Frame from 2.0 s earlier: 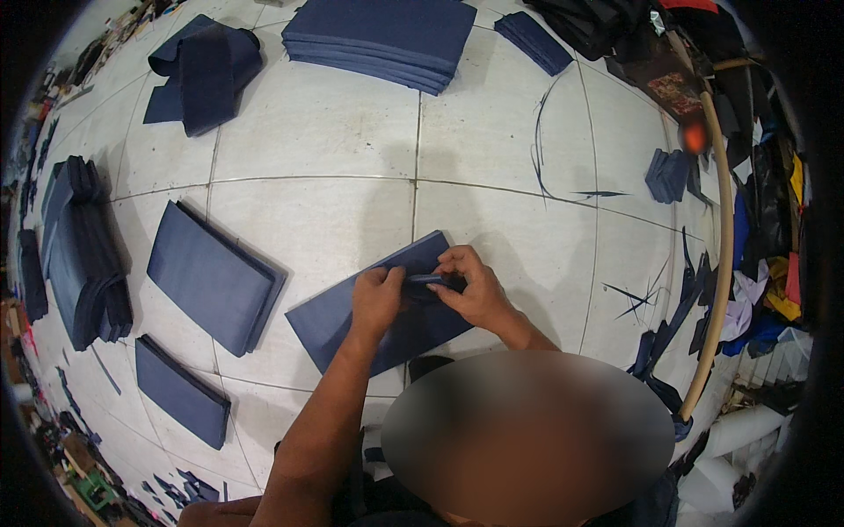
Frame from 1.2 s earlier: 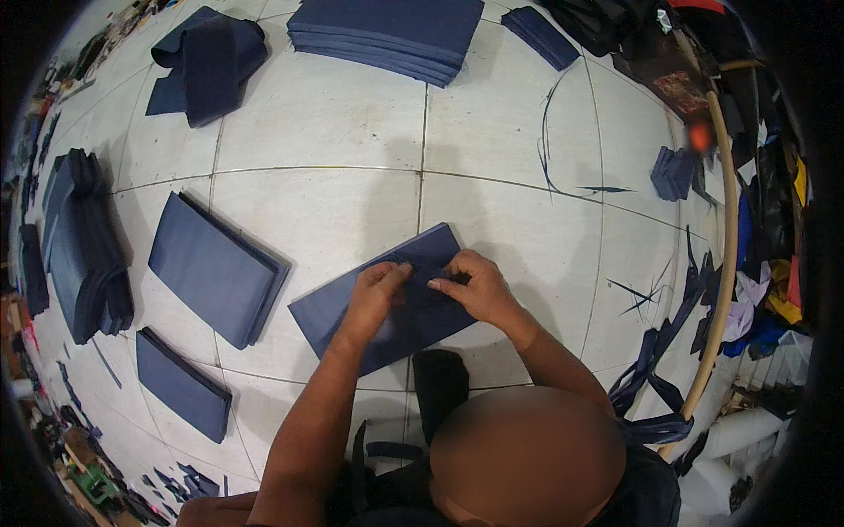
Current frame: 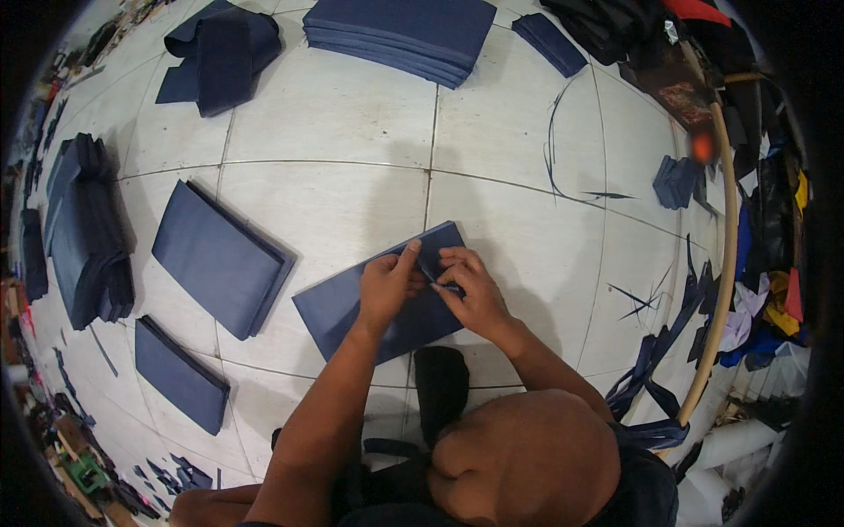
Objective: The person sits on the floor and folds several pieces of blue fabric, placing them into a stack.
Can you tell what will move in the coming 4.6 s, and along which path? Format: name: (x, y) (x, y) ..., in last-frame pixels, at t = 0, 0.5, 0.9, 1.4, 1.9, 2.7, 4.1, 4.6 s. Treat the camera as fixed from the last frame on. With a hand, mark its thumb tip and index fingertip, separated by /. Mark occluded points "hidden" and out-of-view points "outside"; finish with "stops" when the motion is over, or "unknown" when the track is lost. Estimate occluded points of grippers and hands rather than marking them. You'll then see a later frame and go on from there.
right hand: (438, 288)/(443, 276) (456, 267)/(459, 257) (453, 292)/(452, 268) (457, 267)/(461, 262) (442, 286)/(447, 263) (447, 275)/(449, 256) (449, 267)/(450, 255) (447, 276)/(447, 251)

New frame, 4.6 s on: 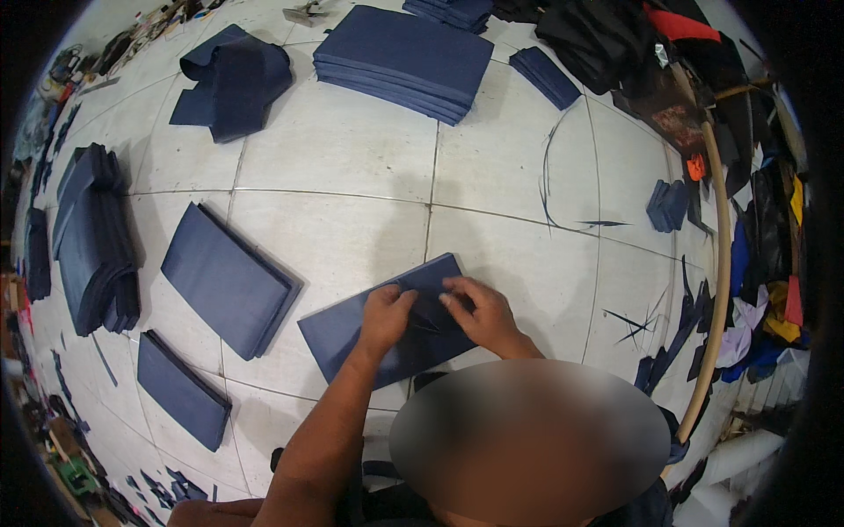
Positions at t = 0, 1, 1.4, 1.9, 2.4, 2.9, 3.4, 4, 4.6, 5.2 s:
right hand: (447, 304)/(448, 281) (446, 301)/(450, 284) (446, 304)/(451, 290) (455, 296)/(460, 278) (441, 320)/(447, 299) (448, 314)/(452, 299) (450, 303)/(449, 279) (454, 294)/(457, 270) (447, 313)/(449, 293) (441, 324)/(445, 303)

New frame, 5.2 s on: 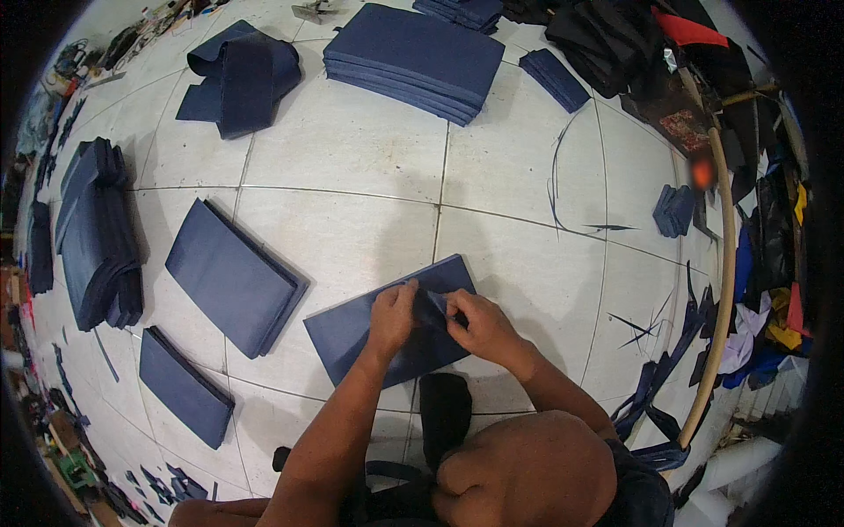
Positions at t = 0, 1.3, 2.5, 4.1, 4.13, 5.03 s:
right hand: (448, 325)/(453, 305) (462, 303)/(464, 284) (458, 300)/(462, 283) (463, 297)/(465, 285) (461, 300)/(464, 287) (451, 313)/(451, 298)

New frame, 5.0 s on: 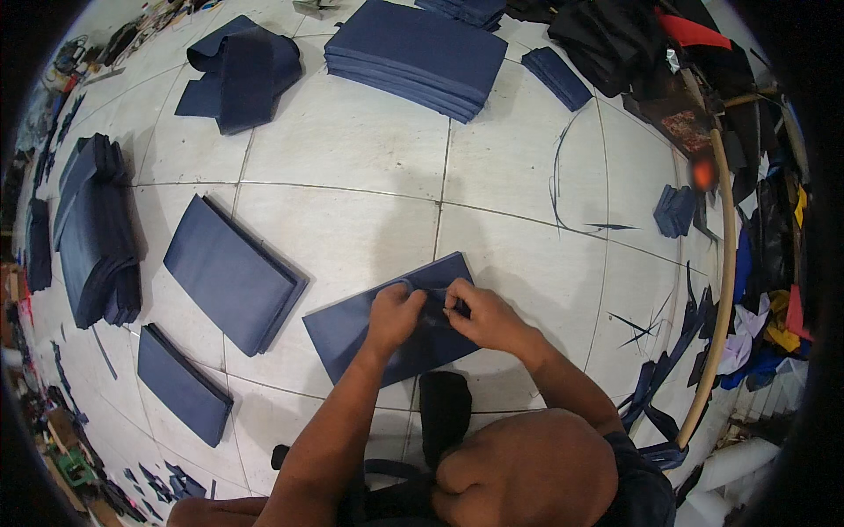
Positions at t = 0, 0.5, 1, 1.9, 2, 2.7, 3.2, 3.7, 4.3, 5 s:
right hand: (448, 311)/(449, 296) (460, 294)/(462, 272) (453, 322)/(450, 303) (461, 296)/(462, 276) (463, 295)/(462, 274) (453, 303)/(458, 282) (453, 314)/(452, 303) (460, 296)/(462, 274) (459, 299)/(462, 282) (450, 308)/(454, 291)

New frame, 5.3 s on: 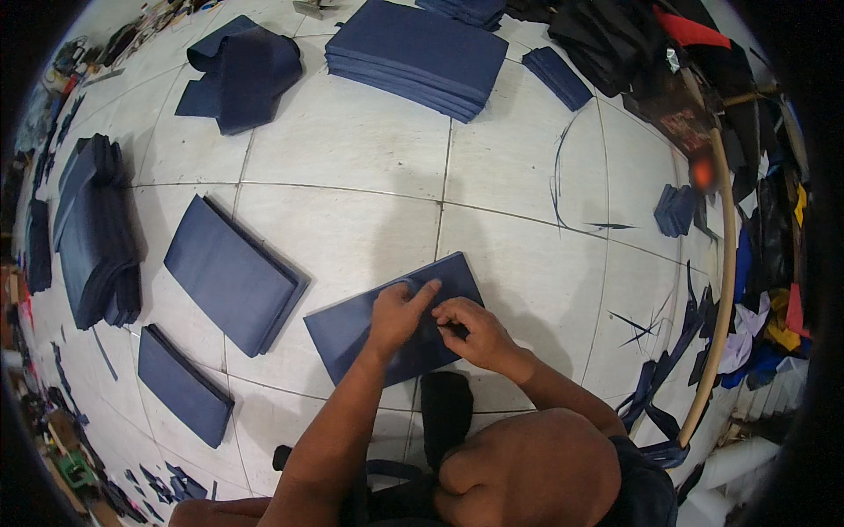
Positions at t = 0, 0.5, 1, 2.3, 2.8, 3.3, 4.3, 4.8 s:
right hand: (448, 326)/(447, 310) (471, 292)/(470, 276) (461, 315)/(464, 302) (461, 299)/(464, 287) (465, 287)/(470, 266) (457, 315)/(455, 307) (463, 292)/(462, 268) (467, 288)/(470, 279)

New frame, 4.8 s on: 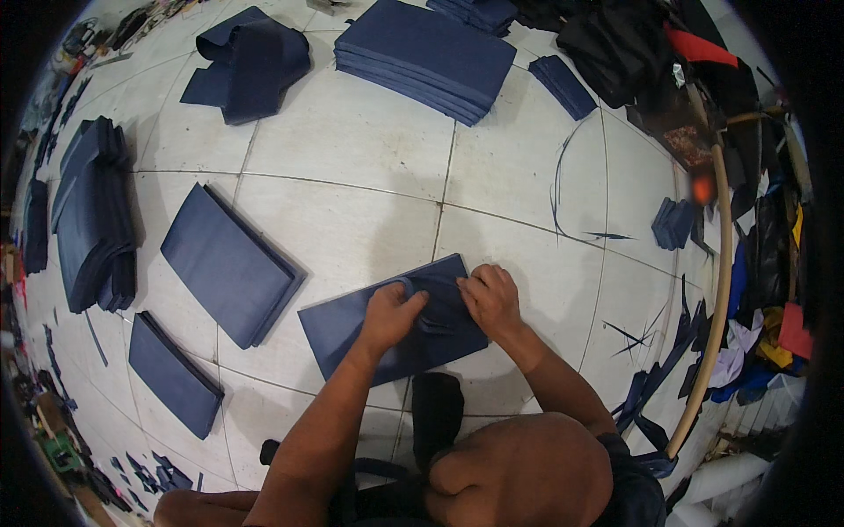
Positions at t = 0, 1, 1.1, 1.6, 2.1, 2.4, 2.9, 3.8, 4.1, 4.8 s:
right hand: (462, 290)/(466, 281) (457, 292)/(453, 276) (460, 288)/(458, 270) (449, 302)/(455, 291) (447, 316)/(447, 299) (459, 291)/(458, 272) (452, 301)/(457, 291) (454, 311)/(453, 301) (450, 288)/(455, 286) (444, 298)/(453, 285)

